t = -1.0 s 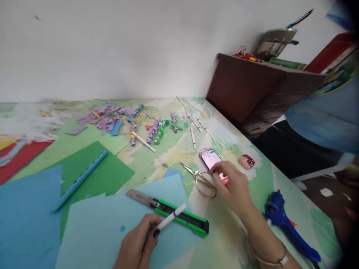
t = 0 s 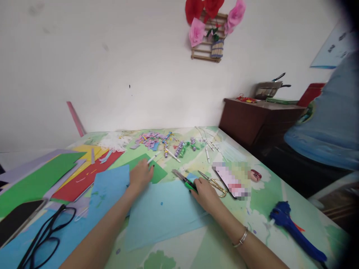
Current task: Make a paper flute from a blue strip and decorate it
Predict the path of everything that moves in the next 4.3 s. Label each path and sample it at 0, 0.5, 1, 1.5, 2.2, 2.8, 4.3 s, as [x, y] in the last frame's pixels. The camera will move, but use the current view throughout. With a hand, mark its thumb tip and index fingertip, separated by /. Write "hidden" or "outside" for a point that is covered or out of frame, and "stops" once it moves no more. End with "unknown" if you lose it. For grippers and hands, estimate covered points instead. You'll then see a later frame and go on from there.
white marker with purple band: [149, 161] [154, 164] [160, 168] [161, 197] [165, 205] [169, 207] [197, 184]
white marker with pale band: [173, 155] [175, 158] [169, 179] [173, 213] [175, 222] [185, 196] hidden
green utility knife: [188, 183] [192, 183] [194, 185] [193, 199] stops
left hand: [152, 164]/[148, 164] [179, 156]/[179, 151] [171, 176]/[169, 177] [178, 213]/[168, 212] [182, 221]/[171, 217] [174, 207]/[174, 211] [175, 233]/[174, 229]
right hand: [193, 189]/[195, 187] [199, 192]/[198, 196] [202, 187]/[199, 189] [233, 169]/[235, 166] [176, 204]/[173, 210] [185, 202]/[181, 202] [202, 190]/[197, 187]

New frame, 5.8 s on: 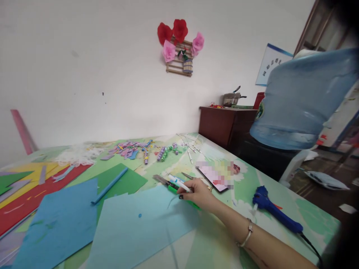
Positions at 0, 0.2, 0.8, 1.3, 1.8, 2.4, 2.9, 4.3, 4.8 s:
white marker with purple band: [181, 185] [172, 197] [216, 156] [175, 201] [164, 208] [162, 208] [164, 214] [161, 223] [161, 220]
light blue paper strip: [170, 213] [159, 217] [146, 241] [143, 254] [146, 257] [148, 254] [150, 257] [149, 262] [149, 261]
right hand: [180, 198]/[176, 196] [173, 214]/[170, 208] [207, 160]/[201, 167] [179, 196]/[167, 186] [168, 211]/[158, 199] [165, 211]/[160, 208] [166, 203]/[173, 226] [160, 221]/[167, 231] [161, 220]/[167, 230]

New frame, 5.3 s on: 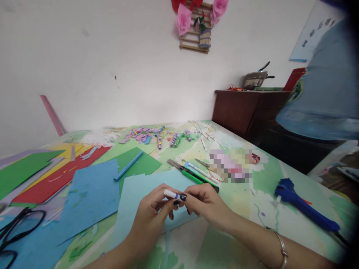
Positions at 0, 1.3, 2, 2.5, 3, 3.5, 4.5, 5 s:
white marker with purple band: [178, 197] [184, 190] [181, 200] [186, 188] [184, 199] [181, 202] [187, 185] [190, 182]
light blue paper strip: [168, 238] [178, 229] [190, 225] [179, 205] [164, 226] [167, 190] [176, 193] [176, 191]
left hand: [179, 197]/[183, 202] [185, 201]/[186, 204] [174, 207]/[182, 200] [187, 215]/[167, 236] [176, 198]/[183, 203] [165, 179]/[170, 177] [176, 201]/[171, 213] [174, 200]/[168, 213]
right hand: [180, 196]/[186, 213] [184, 191]/[185, 194] [182, 200]/[194, 212] [186, 187]/[185, 192] [180, 202]/[174, 199] [181, 206]/[178, 209] [188, 185]/[188, 192] [190, 179]/[188, 193]

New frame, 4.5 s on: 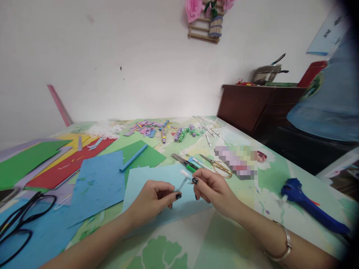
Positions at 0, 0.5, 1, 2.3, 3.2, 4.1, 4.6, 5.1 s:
white marker with purple band: [192, 179] [196, 176] [200, 176] [205, 171] [204, 167] [197, 180] [188, 198] [187, 194]
light blue paper strip: [181, 187] [181, 185] [184, 186] [184, 181] [186, 194] [187, 206] [183, 174] [186, 195]
left hand: [181, 194]/[175, 205] [179, 193]/[172, 206] [180, 196]/[169, 208] [176, 191]/[167, 202] [182, 214]/[184, 217] [187, 232]/[199, 216] [179, 202]/[184, 164] [183, 197]/[185, 192]
right hand: [193, 179]/[193, 186] [196, 174]/[193, 187] [198, 171]/[196, 187] [204, 164]/[202, 172] [202, 167]/[194, 161] [196, 180]/[192, 183] [187, 199]/[190, 212] [187, 198]/[187, 205]

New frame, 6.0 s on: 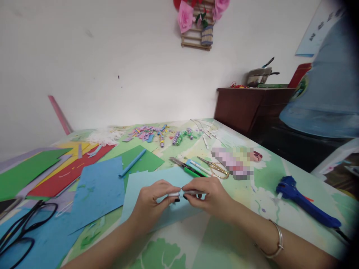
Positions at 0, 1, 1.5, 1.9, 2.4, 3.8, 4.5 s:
white marker with purple band: [183, 194] [184, 192] [183, 194] [184, 193] [183, 197] [179, 190] [182, 184]
light blue paper strip: [182, 195] [182, 201] [180, 206] [182, 199] [182, 203] [184, 209] [177, 211]
left hand: [178, 195]/[184, 192] [183, 192]/[185, 192] [181, 193]/[184, 200] [179, 196]/[184, 194] [178, 202]/[183, 198] [190, 202]/[184, 200] [183, 197]/[181, 207]
right hand: [186, 195]/[181, 194] [189, 195]/[182, 189] [188, 197]/[179, 189] [187, 194]/[187, 194] [186, 198]/[185, 197] [188, 196]/[179, 190] [191, 190]/[182, 184]

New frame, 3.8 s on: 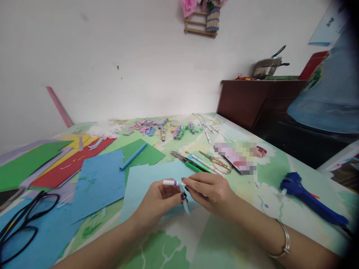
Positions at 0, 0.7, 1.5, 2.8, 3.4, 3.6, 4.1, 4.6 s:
light blue paper strip: [186, 203] [178, 205] [173, 206] [165, 209] [181, 194] [167, 212] [171, 221] [170, 224]
left hand: [191, 196]/[185, 194] [184, 191]/[183, 201] [180, 193]/[183, 202] [183, 185]/[185, 189] [184, 186]/[184, 191] [183, 185]/[185, 192] [189, 190]/[186, 185] [191, 194]/[187, 193]
right hand: [190, 190]/[181, 184] [193, 184]/[184, 178] [194, 181]/[186, 175] [187, 187]/[176, 178] [187, 189]/[175, 181] [188, 185]/[178, 180] [187, 180]/[180, 178] [186, 186]/[180, 179]

